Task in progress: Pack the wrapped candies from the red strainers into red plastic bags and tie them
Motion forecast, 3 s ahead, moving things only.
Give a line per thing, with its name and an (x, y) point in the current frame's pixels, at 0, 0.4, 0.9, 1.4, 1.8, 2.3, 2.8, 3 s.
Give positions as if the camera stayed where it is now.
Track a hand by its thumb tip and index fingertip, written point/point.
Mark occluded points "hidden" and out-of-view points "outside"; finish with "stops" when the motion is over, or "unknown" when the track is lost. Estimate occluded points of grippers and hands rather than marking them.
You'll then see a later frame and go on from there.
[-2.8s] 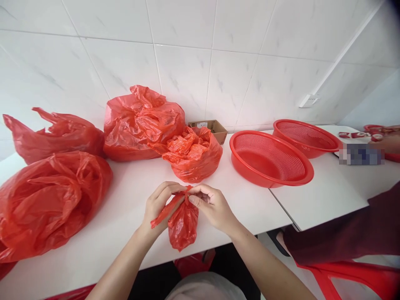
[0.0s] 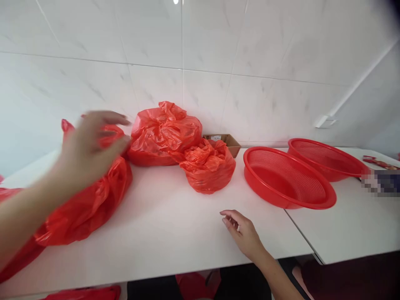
red plastic bag: hidden hidden (292, 148) (232, 201) (203, 214) (196, 244) (220, 212) (218, 231)
left hand: (148, 144)/(147, 130) (216, 169)/(214, 144) (218, 168)/(220, 153) (209, 200)/(212, 192) (175, 198)/(176, 196) (184, 204)/(183, 213) (211, 233)/(221, 220) (223, 239)/(219, 234)
right hand: (225, 220)/(220, 216) (221, 165)/(219, 158) (345, 130)/(337, 123) (250, 182)/(246, 179) (254, 206)/(252, 196) (219, 238)/(211, 242) (232, 232)/(221, 197) (238, 241)/(222, 205)

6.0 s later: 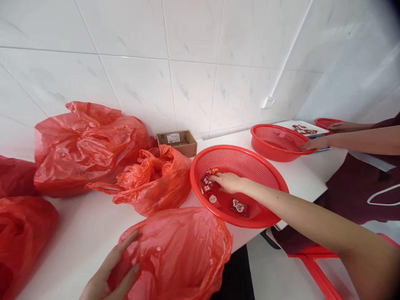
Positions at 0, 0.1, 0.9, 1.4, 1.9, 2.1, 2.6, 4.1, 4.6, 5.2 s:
red plastic bag: (175, 254) (169, 254) (160, 261) (156, 252) (140, 263) (143, 261) (144, 260) (136, 263) (140, 261) (144, 259)
dark red wrapped candies: (207, 183) (207, 183) (209, 179) (181, 193) (169, 234) stops
small red wrapped candies: (213, 199) (213, 199) (213, 199) (213, 199) (213, 199) (213, 199) hidden (132, 270) stops
red-white and orange wrapped candies: (239, 207) (239, 207) (239, 207) (239, 207) (239, 207) (239, 207) (239, 207) (239, 207) (221, 175) (209, 171)
left hand: (136, 258)/(134, 232) (130, 258)/(124, 232) (131, 266)/(123, 234) (129, 270)/(112, 239) (111, 292)/(101, 250) (112, 280)/(100, 245) (112, 272)/(101, 242) (105, 285)/(91, 250) unknown
right hand: (219, 190)/(207, 179) (221, 185)/(210, 176) (213, 179)/(214, 175) (172, 207)/(176, 199) (167, 256)/(156, 230) (213, 197)/(209, 183) unknown

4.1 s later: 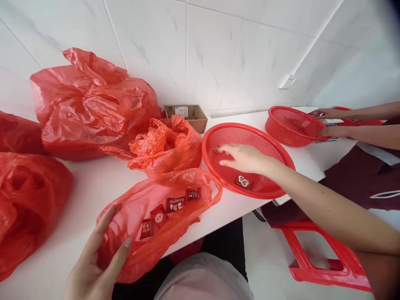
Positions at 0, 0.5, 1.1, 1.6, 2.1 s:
red-white and orange wrapped candies: (244, 182) (231, 153) (222, 147) (163, 216) (163, 216)
small red wrapped candy: hidden hidden hidden (217, 145) (227, 143)
right hand: (221, 166)/(219, 157) (229, 159)/(224, 151) (218, 152)/(214, 149) (213, 143)/(211, 142) (218, 152)/(215, 154)

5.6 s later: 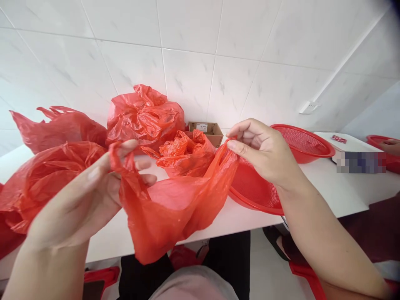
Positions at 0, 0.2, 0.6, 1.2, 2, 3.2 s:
red plastic bag: (174, 207) (181, 214) (172, 208) (183, 191) (191, 188) (188, 210)
left hand: (108, 158)/(135, 145) (178, 186)/(186, 161) (181, 161)/(177, 181) (173, 180)/(182, 180) (153, 193)/(161, 212) (191, 187)/(195, 194)
right hand: (228, 142)/(228, 138) (191, 163)/(188, 161) (183, 172)/(184, 165) (187, 166)/(177, 158) (215, 160)/(220, 167) (195, 179)/(193, 183)

